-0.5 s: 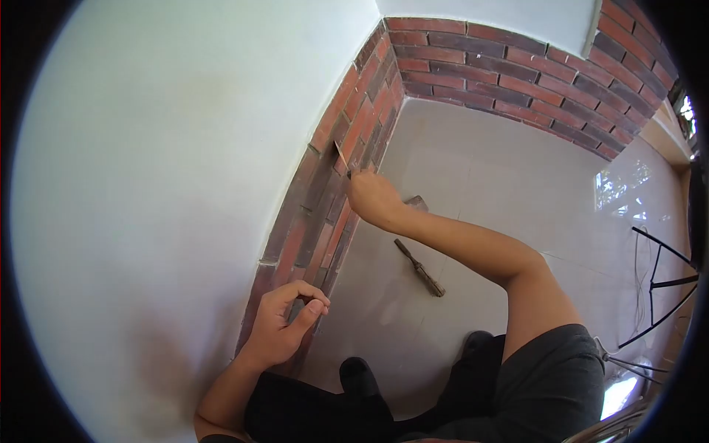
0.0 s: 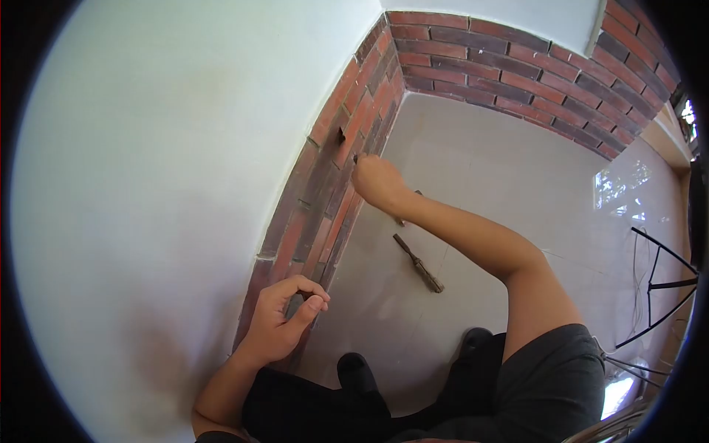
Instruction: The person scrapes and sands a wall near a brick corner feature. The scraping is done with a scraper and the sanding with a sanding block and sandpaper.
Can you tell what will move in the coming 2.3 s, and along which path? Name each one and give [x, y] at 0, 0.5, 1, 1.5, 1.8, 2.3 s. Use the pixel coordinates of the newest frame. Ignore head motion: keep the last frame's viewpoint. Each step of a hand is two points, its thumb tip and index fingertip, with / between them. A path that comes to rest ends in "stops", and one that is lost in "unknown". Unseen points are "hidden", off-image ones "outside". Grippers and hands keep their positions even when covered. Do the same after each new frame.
metal scraper with dark handle: [350, 151] [345, 158] [350, 150] [345, 135] [344, 136] [352, 131]
right hand: [359, 176]/[364, 176] [356, 179]/[364, 183] [359, 171]/[366, 177] [358, 159]/[363, 161] [356, 156]/[364, 162] [358, 160]/[367, 165]

